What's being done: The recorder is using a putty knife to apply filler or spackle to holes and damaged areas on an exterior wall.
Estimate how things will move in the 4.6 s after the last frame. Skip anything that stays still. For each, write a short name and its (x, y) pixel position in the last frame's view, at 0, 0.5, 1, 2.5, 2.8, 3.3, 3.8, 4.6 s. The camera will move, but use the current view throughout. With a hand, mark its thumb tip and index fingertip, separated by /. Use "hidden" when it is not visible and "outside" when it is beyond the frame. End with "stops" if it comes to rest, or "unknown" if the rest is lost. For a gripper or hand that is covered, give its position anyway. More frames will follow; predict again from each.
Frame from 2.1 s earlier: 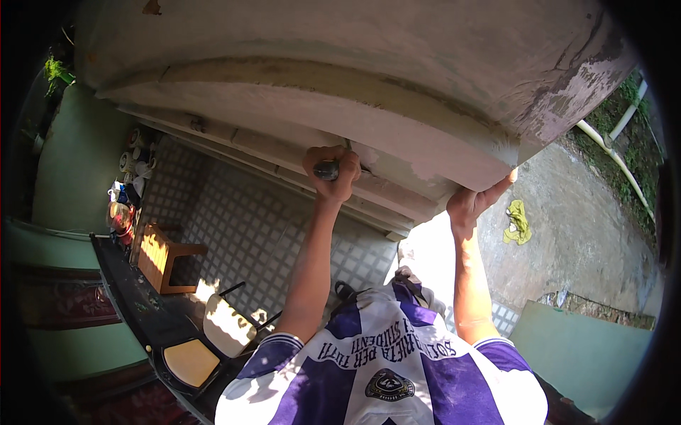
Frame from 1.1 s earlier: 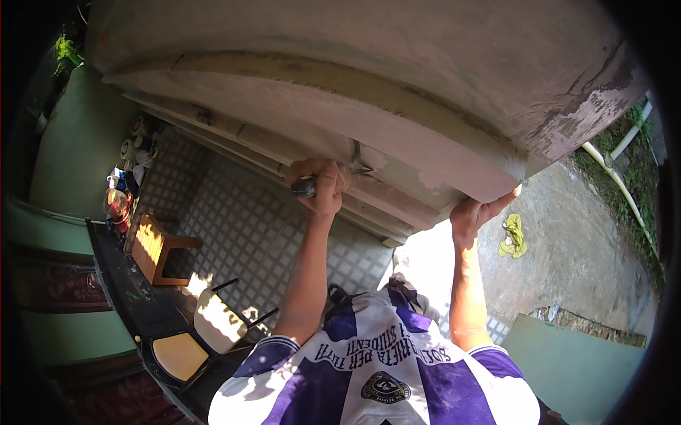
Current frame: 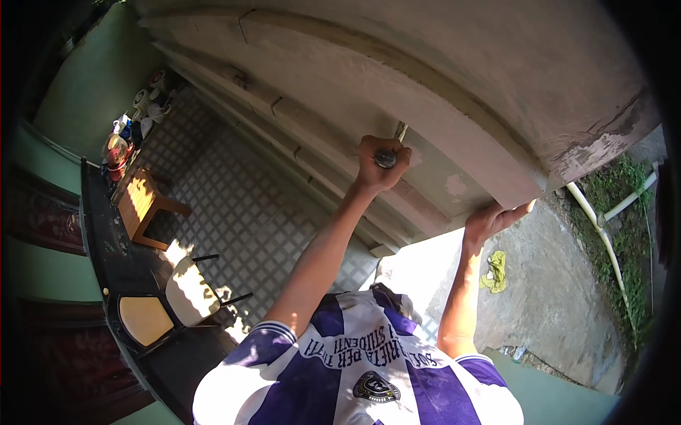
black-handled putty knife: (386, 158) (384, 161) (359, 151) (358, 161) (372, 165) (376, 172) (347, 151) (373, 161)
left hand: (403, 151)/(385, 166) (400, 149)/(388, 165) (380, 140)/(365, 157) (378, 148)/(371, 160) (393, 156)/(379, 170) (389, 155)/(373, 167) (367, 136)/(350, 153) (389, 150)/(374, 163)
right hand: (513, 200)/(529, 185) (511, 201)/(528, 186) (509, 202)/(526, 189) (507, 201)/(524, 189) (504, 199)/(526, 190) (500, 198)/(523, 190) (499, 198)/(526, 190) (494, 205)/(520, 194)

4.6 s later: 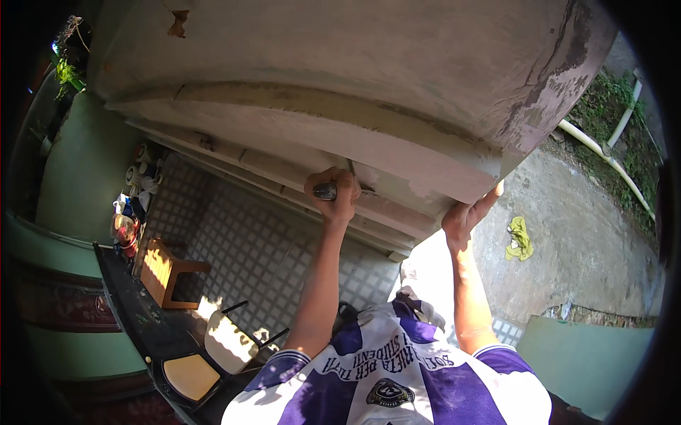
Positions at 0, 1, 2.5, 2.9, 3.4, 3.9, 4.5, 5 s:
black-handled putty knife: (332, 190) (319, 195) (335, 190) (331, 193) (329, 198) (311, 197) (306, 200) (310, 195)
left hand: (344, 174)/(334, 191) (335, 179)/(330, 195) (339, 176)/(333, 192) (340, 176)/(331, 196) (340, 180)/(333, 198) (324, 177)/(319, 196) (319, 182)/(316, 200) (317, 183)/(312, 199)

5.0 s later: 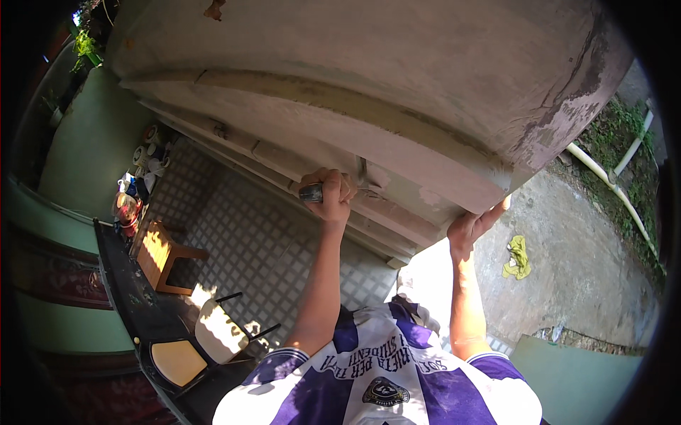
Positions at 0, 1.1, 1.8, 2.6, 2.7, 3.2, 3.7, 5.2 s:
black-handled putty knife: (321, 192) (323, 200) (336, 203) (341, 202) (321, 201) (333, 197) (316, 198) (314, 203)
left hand: (330, 180)/(323, 196) (339, 183)/(336, 199) (343, 190)/(337, 204) (351, 187)/(347, 199) (338, 189)/(335, 201) (344, 186)/(339, 199) (319, 184)/(319, 203) (336, 187)/(331, 201)

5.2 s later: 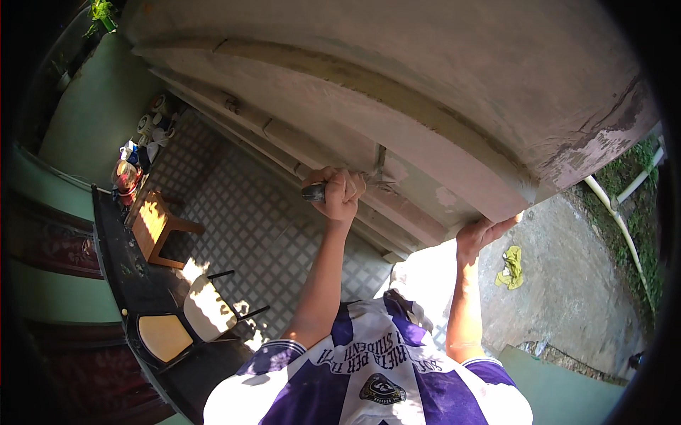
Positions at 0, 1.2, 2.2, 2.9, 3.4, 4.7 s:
black-handled putty knife: (326, 191) (337, 198) (339, 185) (339, 176) (325, 182) (326, 185)
left hand: (351, 178)/(343, 191) (353, 184)/(350, 204) (352, 176)/(345, 194) (349, 166)/(342, 183) (341, 169)/(338, 187) (342, 170)/(336, 191)

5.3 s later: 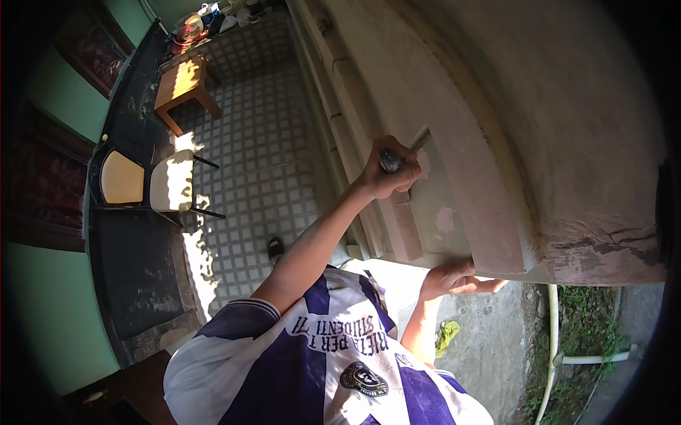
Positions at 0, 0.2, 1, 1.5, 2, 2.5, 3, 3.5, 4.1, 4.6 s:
black-handled putty knife: (393, 164) (379, 156) (362, 127) (382, 147) (364, 125) (379, 150) (363, 130) (367, 128) (370, 135) (366, 141)
left hand: (413, 168)/(394, 176) (403, 159)/(380, 169) (383, 119)/(368, 137) (402, 145)/(384, 153) (384, 120)/(368, 132) (400, 149)/(382, 155) (383, 127)/(366, 138) (390, 128)/(375, 137) (388, 134)/(370, 143) (385, 136)/(368, 147)
right hand: (475, 264)/(507, 269) (475, 263)/(507, 268) (471, 265)/(498, 265) (474, 272)/(491, 260) (475, 269)/(491, 257) (473, 265)/(496, 259) (473, 268)/(490, 258) (471, 268)/(487, 258) stops

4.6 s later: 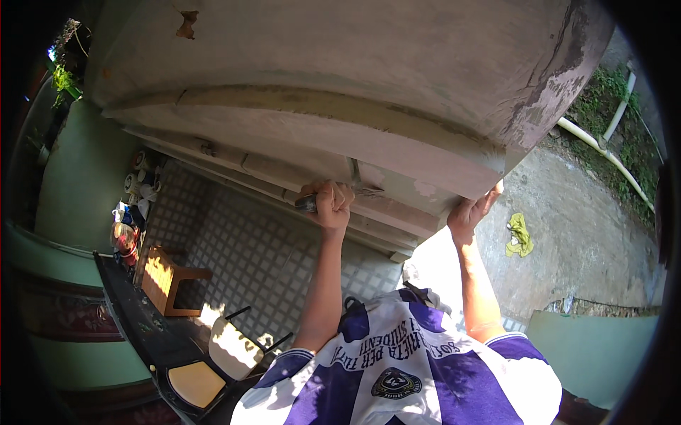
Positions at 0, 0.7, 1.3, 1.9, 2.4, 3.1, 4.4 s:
black-handled putty knife: (318, 202) (301, 201) (303, 200) (301, 204) (319, 202) (309, 205) (329, 203)
left hand: (325, 186)/(324, 203) (297, 187)/(302, 204) (300, 187)/(304, 203) (296, 190)/(301, 207) (323, 191)/(325, 204) (310, 192)/(314, 208) (337, 187)/(335, 198)
right hand: (473, 192)/(473, 172) (474, 195)/(473, 175) (471, 196)/(470, 176) (472, 195)/(470, 177) (471, 196)/(475, 175) (474, 194)/(478, 172) (476, 186)/(488, 163)

